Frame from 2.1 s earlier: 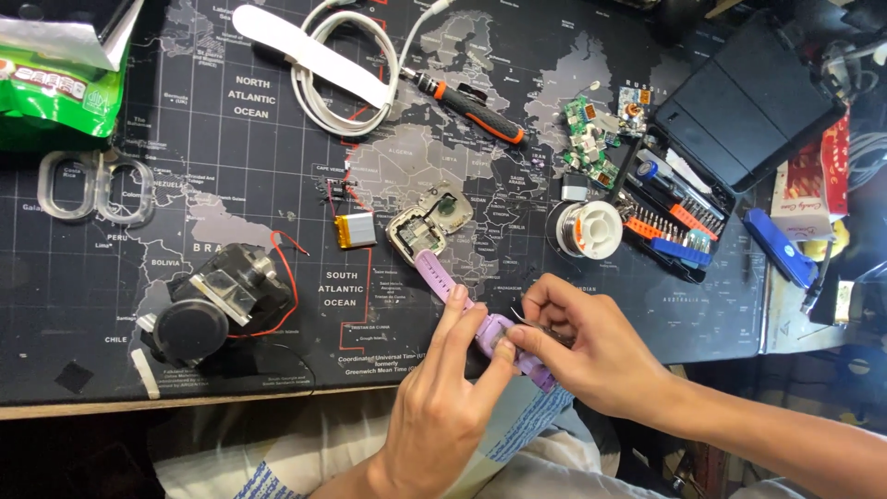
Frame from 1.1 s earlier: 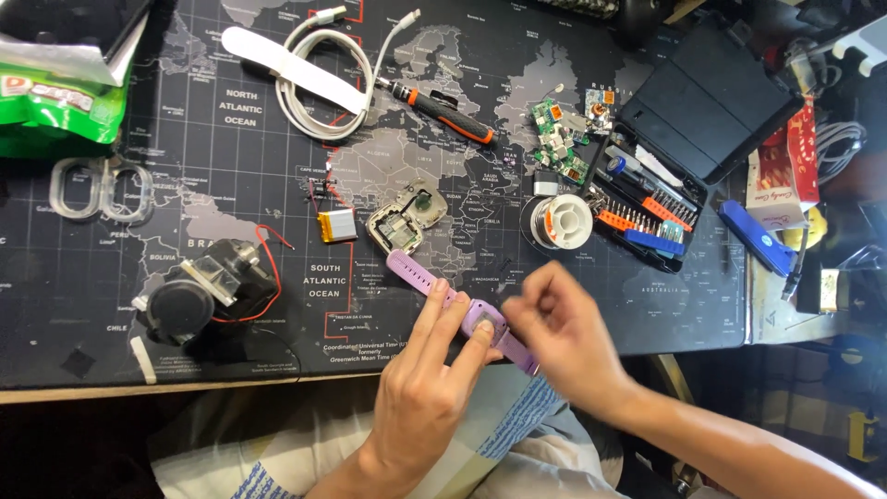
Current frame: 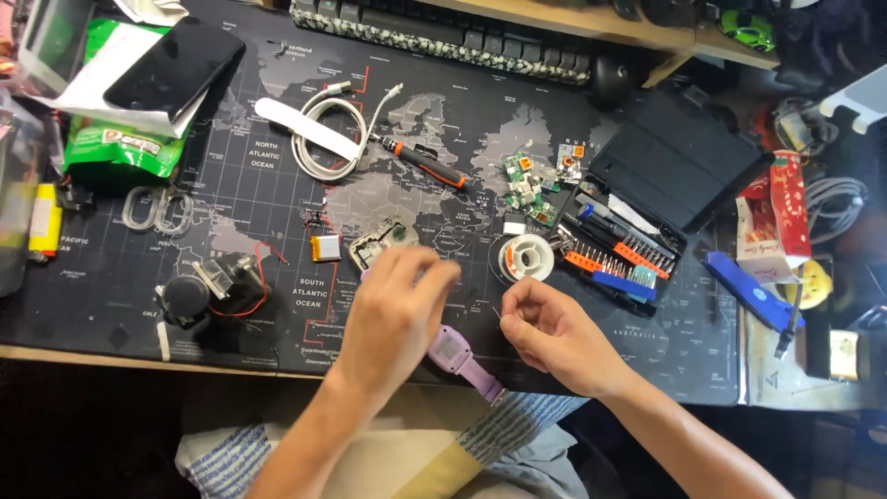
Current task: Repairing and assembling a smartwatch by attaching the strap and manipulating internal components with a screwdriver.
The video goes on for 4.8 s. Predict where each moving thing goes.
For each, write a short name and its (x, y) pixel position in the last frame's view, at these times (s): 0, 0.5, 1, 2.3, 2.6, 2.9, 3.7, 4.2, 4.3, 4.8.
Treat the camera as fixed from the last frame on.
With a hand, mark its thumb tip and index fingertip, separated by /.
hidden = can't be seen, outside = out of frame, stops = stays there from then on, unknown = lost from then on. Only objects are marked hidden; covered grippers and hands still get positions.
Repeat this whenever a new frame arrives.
curved metal tweezers: (502, 316) (513, 308) (552, 352) (552, 389) (504, 345) (484, 334) (479, 315) stops
left hand: (446, 271)/(455, 271) (456, 205)/(469, 203) (428, 340)/(425, 322) (493, 383)/(438, 331) (448, 366)/(427, 343) (436, 362)/(431, 356) (427, 351)/(428, 347) stops
right hand: (500, 320)/(499, 319) (513, 322)/(505, 307) (612, 283)/(535, 347) (527, 339)/(521, 335) (507, 344)/(506, 341) (470, 344)/(481, 336) (455, 331)/(475, 328) (455, 334)/(480, 324) (455, 333)/(481, 323) (456, 332)/(475, 328)

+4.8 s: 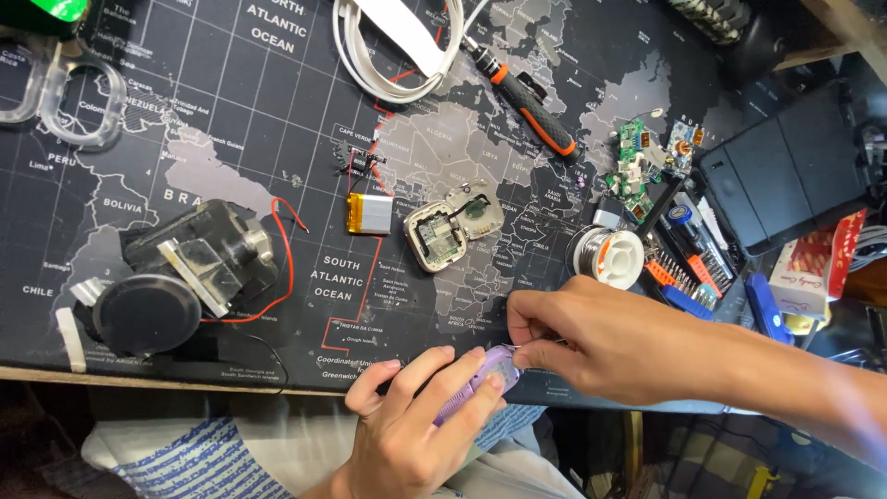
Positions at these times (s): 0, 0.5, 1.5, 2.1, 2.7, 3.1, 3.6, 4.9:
purple smartwatch: (495, 371) (491, 366) (489, 363) (473, 355) (479, 347) (472, 323) (460, 310) (472, 324)
curved metal tweezers: (547, 344) (558, 355) (529, 359) (491, 351) (608, 175) (613, 152) hidden (627, 60)
black and orange screwdriver: (525, 104) (525, 104) (525, 104) (525, 104) (525, 104) (525, 104) (525, 104) (836, 134)
cream pillow with blue stripes: (298, 446) (298, 446) (298, 446) (298, 446) (298, 446) (298, 446) (370, 466) (444, 459)
left hand: (503, 393)/(497, 383) (504, 394)/(496, 382) (500, 398)/(495, 395) (501, 405)/(496, 400) (513, 409)/(507, 399) (500, 390)/(517, 368) (444, 485)/(458, 461) (534, 421)/(504, 342)
right hand: (515, 355)/(543, 356) (515, 358)/(532, 360) (517, 361)/(513, 358) (494, 360)/(517, 349) (605, 187)/(606, 184) (607, 169)/(600, 158) (596, 40)/outside (806, 117)/(859, 129)

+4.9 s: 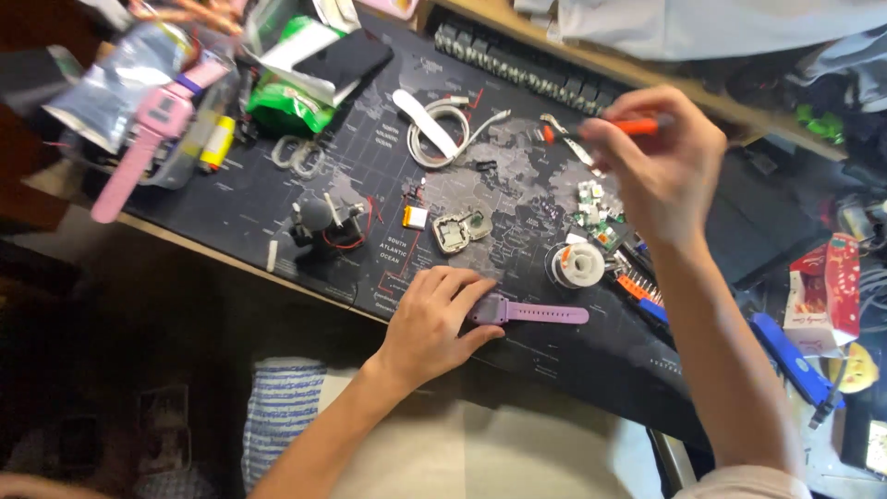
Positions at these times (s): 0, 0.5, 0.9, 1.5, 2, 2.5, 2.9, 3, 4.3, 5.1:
purple smartwatch: (488, 309) (492, 319) (494, 321) (495, 320) (497, 319) (497, 316) (461, 317) (458, 315) (484, 315) (487, 310)
black and orange screwdriver: (610, 129) (565, 272) (521, 284) (521, 275) (525, 267) (518, 270) hidden hidden hidden hidden
left hand: (504, 329)/(489, 282) (503, 320)/(491, 290) (500, 313)/(492, 289) (506, 314)/(495, 289) (509, 299)/(498, 281) (506, 295)/(498, 282) (496, 306)/(497, 287) (503, 311)/(491, 292) (504, 320)/(493, 298) (507, 324)/(498, 293)
right hand: (583, 121)/(608, 123) (545, 282)/(570, 252) (503, 308)/(521, 278) (522, 296)/(531, 279) (543, 285)/(515, 287) (523, 296)/(509, 293) (504, 317)/(497, 278) (530, 299)/(498, 276) (520, 310)/(495, 274) (514, 292)/(498, 265)

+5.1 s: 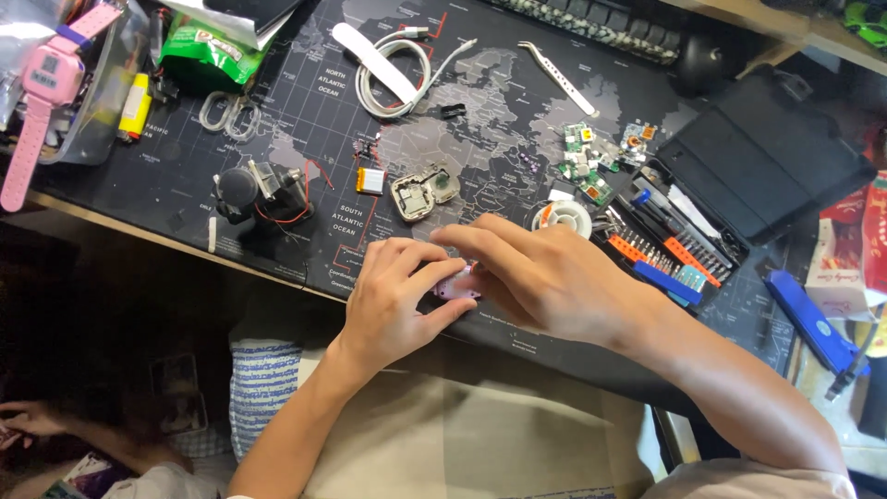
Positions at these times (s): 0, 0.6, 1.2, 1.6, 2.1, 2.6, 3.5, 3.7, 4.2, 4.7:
black and orange screwdriver: hidden (501, 249) (563, 179) (581, 150) (562, 167) (527, 179) (550, 176) (543, 197) (547, 188) (520, 175)
left hand: (475, 298)/(463, 265) (474, 300)/(459, 262) (459, 262)/(457, 274) (471, 221)/(472, 222) (431, 245)/(429, 235) (422, 212)/(441, 215) (460, 212)/(464, 221) (461, 214)/(469, 224) (414, 203)/(420, 211) (437, 217)/(439, 226)
right hand: (466, 269)/(443, 240) (516, 244)/(471, 219) (583, 176)/(553, 142) (599, 146)/(575, 112) (591, 154)/(584, 130) (537, 172)/(526, 158) (544, 178)/(509, 186) (516, 211)/(495, 210) (545, 182)/(534, 161) (518, 188)/(524, 157)

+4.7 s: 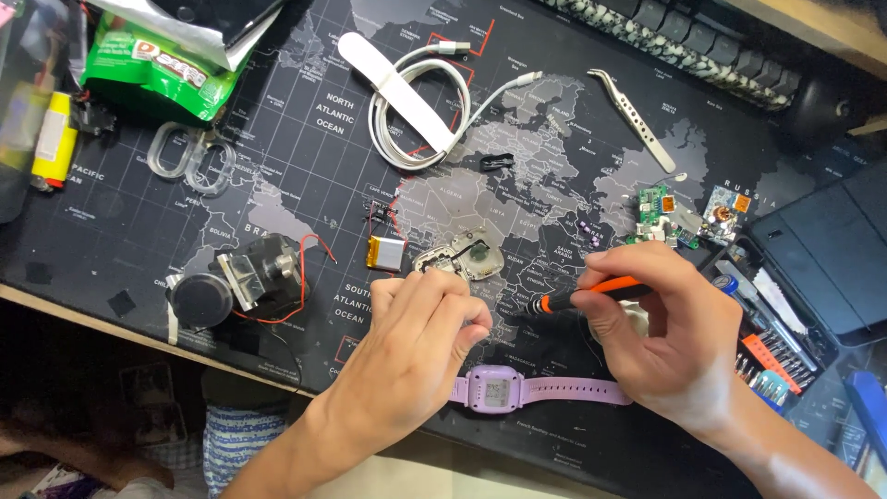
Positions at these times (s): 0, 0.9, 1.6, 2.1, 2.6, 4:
black and orange screwdriver: (596, 291) (652, 286) (521, 321) (553, 286) (544, 297) (544, 297)
cream pillow with blue stripes: (450, 471) (450, 471) (450, 471) (450, 471) (438, 488) (446, 475)
left hand: (473, 322)/(474, 332) (486, 312)/(484, 321) (469, 325)/(472, 321) (438, 314)/(442, 312) (434, 348)/(448, 339) (460, 343)/(462, 347)
right hand: (586, 296)/(598, 258) (617, 298)/(569, 297) (518, 321)/(513, 317) (565, 320)/(545, 297) (475, 466)/(480, 405) (643, 286)/(647, 318)

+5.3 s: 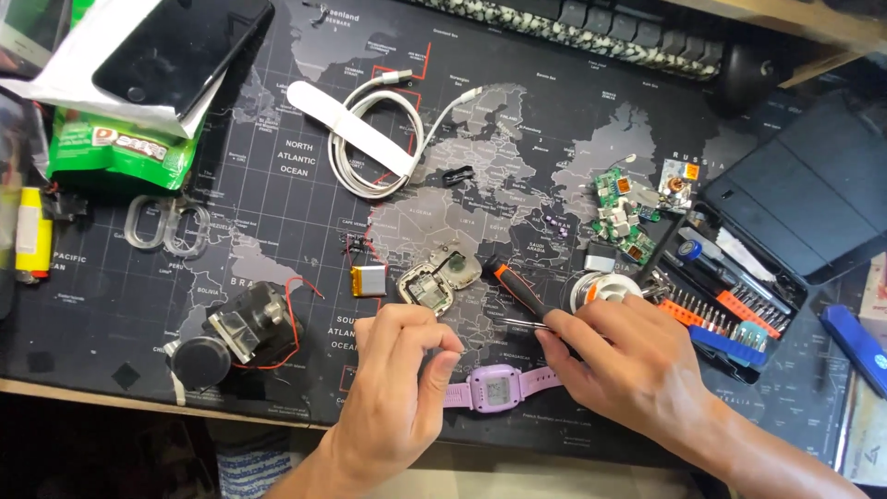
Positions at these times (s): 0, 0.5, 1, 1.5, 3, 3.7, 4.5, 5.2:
curved metal tweezers: (541, 326) (534, 326) (532, 327) (530, 327) (524, 338) (527, 343) (529, 366) (612, 394)
left hand: (444, 354)/(453, 350) (445, 352)/(454, 345) (442, 354)/(451, 350) (442, 351)/(449, 346) (446, 357)/(453, 351) (446, 353)/(450, 352) (444, 351)/(448, 347) (430, 338)/(428, 337)
right hand: (542, 330)/(555, 326) (540, 330)/(551, 327) (540, 328)/(550, 325) (535, 331)/(548, 327) (527, 350)/(537, 341) (529, 347)/(538, 349) (545, 371)/(536, 366) (646, 356)/(657, 344)

